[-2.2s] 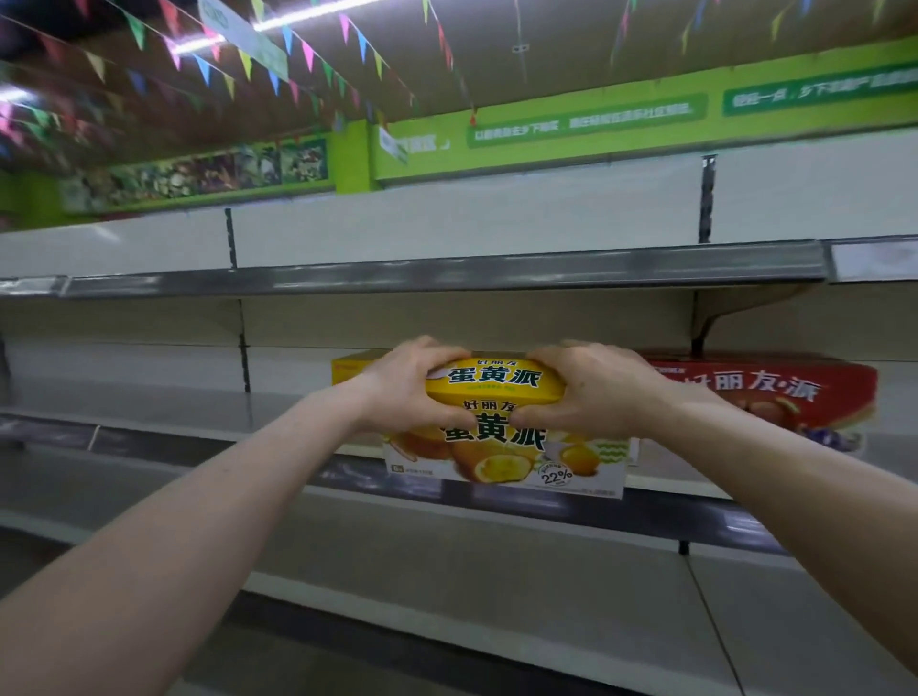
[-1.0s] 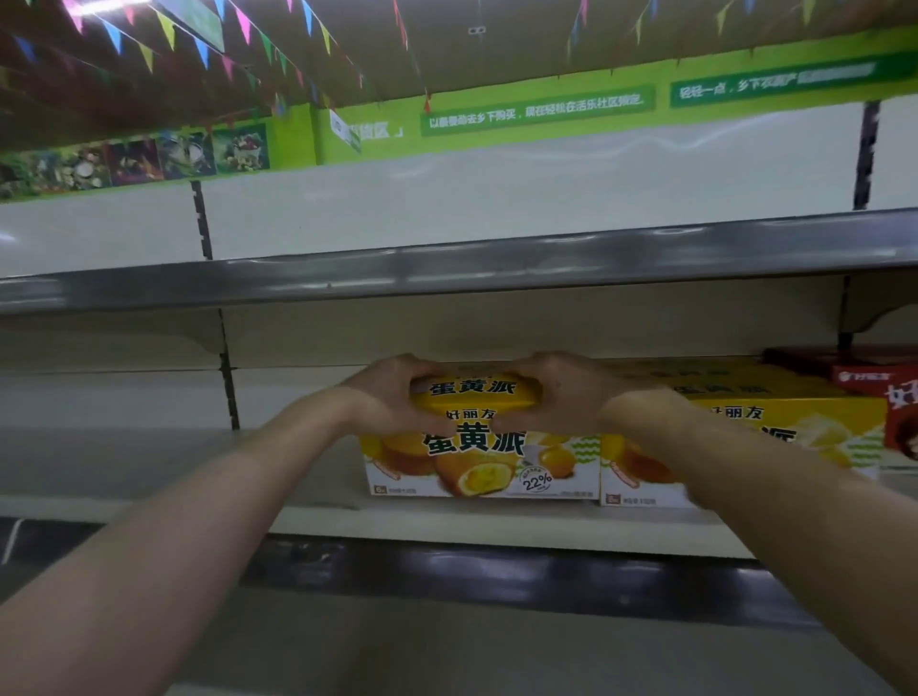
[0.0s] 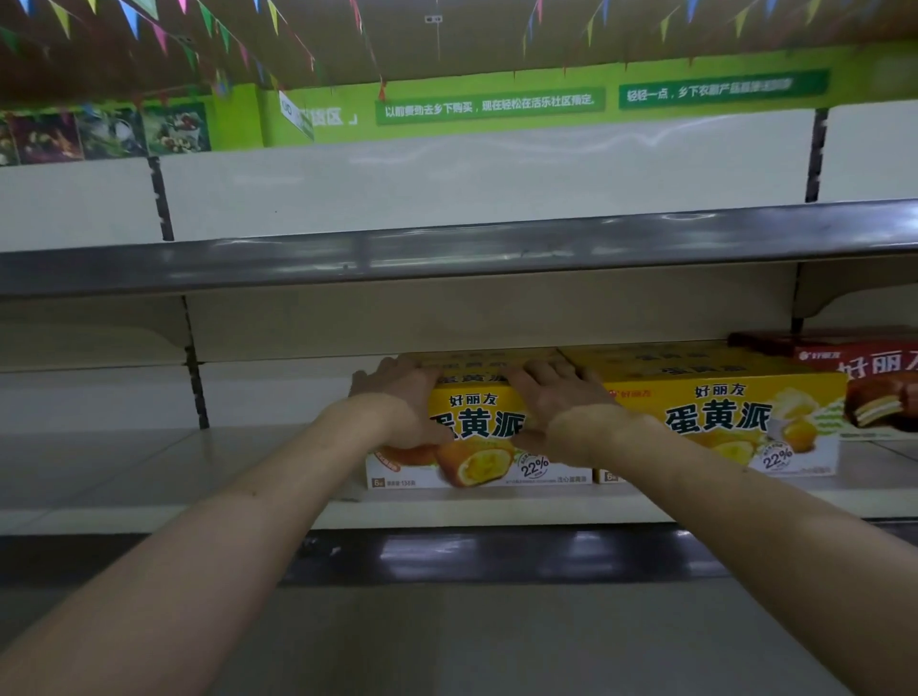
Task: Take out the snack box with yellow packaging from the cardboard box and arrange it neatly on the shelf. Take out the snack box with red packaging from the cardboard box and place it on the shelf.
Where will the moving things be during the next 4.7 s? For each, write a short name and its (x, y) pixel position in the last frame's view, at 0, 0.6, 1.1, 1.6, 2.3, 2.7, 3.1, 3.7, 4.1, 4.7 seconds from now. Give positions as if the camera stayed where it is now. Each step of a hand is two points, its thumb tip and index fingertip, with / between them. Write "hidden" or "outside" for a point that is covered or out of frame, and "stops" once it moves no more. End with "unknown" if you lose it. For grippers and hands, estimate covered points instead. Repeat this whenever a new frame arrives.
left hand: (458, 432)/(446, 361) (496, 392)/(487, 350) (773, 505)/(794, 490) unknown
right hand: (511, 431)/(501, 360) (524, 434)/(508, 366) (886, 509)/(838, 485) unknown

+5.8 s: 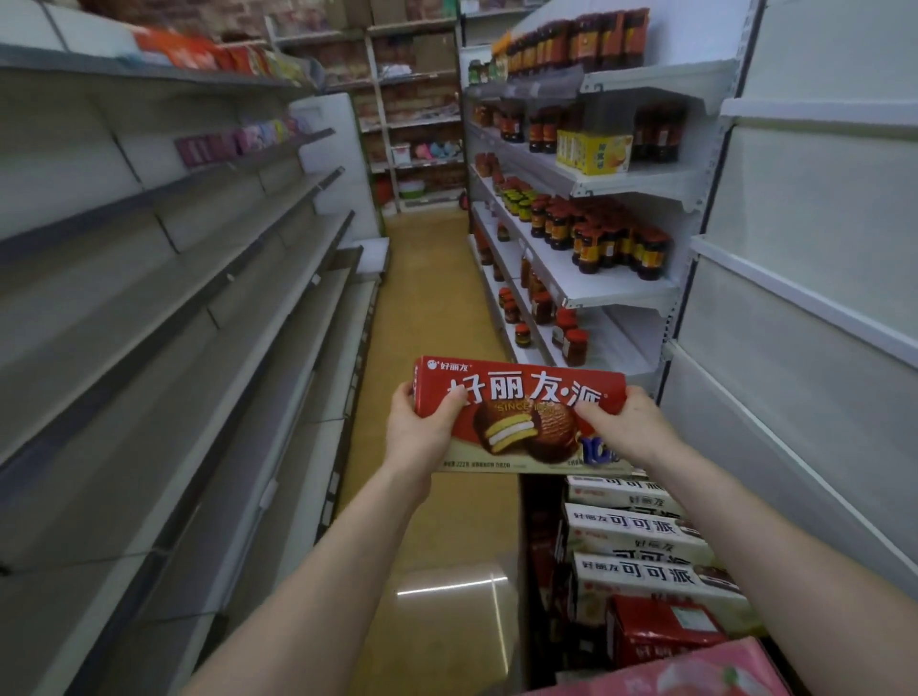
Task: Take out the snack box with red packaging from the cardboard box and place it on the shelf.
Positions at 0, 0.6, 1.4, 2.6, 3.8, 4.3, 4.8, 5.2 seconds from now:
red choco pie box: (522, 418) (186, 412) hidden hidden hidden hidden hidden hidden
left hand: (465, 387)/(418, 378) outside unknown
right hand: (571, 399)/(603, 400) (293, 360)/(351, 342) unknown

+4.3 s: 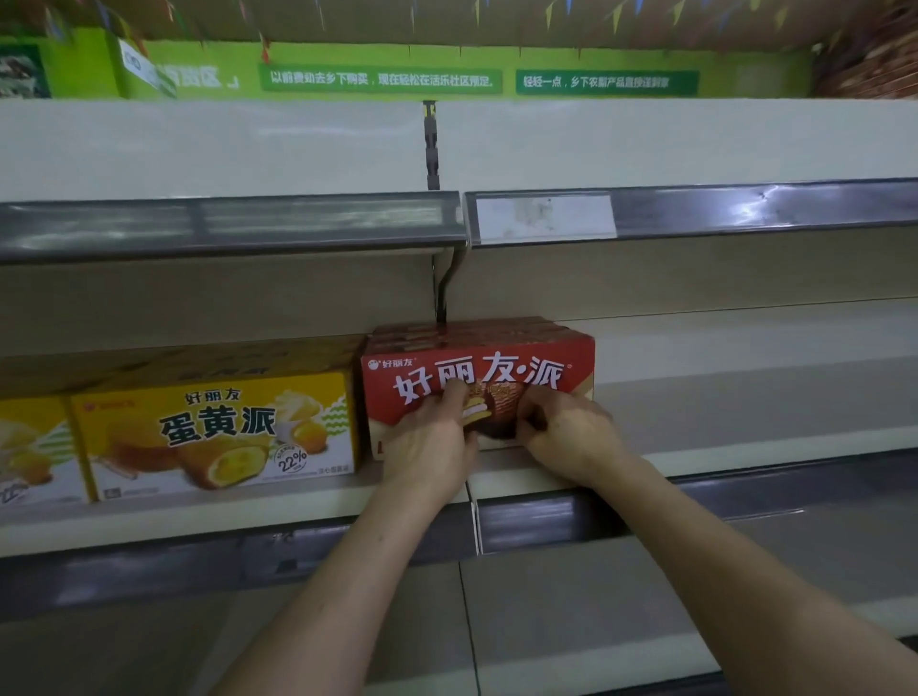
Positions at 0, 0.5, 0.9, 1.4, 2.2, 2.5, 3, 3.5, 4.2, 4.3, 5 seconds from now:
red choco pie box: (479, 396) (478, 394) (453, 372) stops
left hand: (478, 421)/(463, 382) (486, 428)/(476, 413) (717, 409)/(709, 389) outside unknown
right hand: (515, 416)/(519, 411) (512, 443)/(508, 443) (747, 446)/(725, 438) outside unknown

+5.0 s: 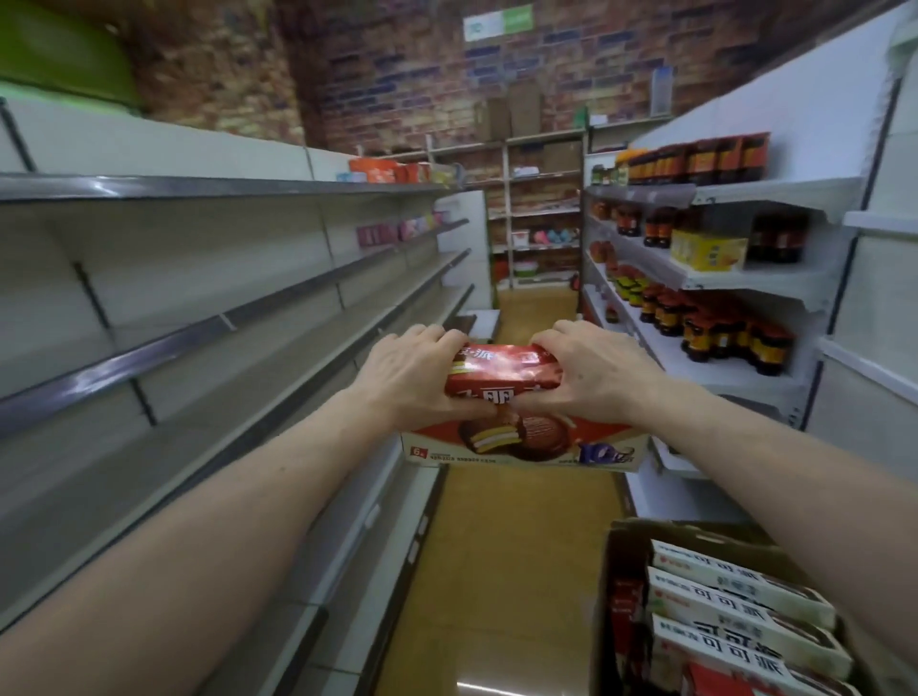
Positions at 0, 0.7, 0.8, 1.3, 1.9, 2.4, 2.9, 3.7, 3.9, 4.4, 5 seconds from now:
red choco pie box: (516, 409) outside outside hidden hidden hidden hidden hidden hidden hidden hidden
left hand: (501, 407)/(471, 339) outside outside unknown
right hand: (504, 399)/(522, 345) outside outside unknown

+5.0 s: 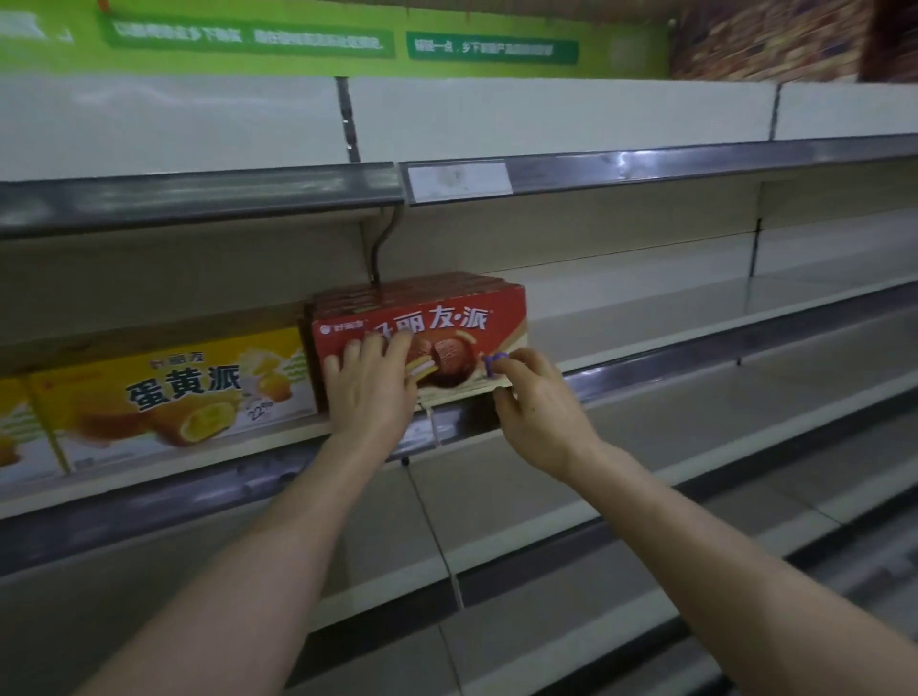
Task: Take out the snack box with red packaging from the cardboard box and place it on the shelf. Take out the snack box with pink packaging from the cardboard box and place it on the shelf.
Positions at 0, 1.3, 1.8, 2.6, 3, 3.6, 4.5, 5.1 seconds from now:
pink strawberry pie box: hidden hidden hidden hidden hidden hidden outside (658, 267)

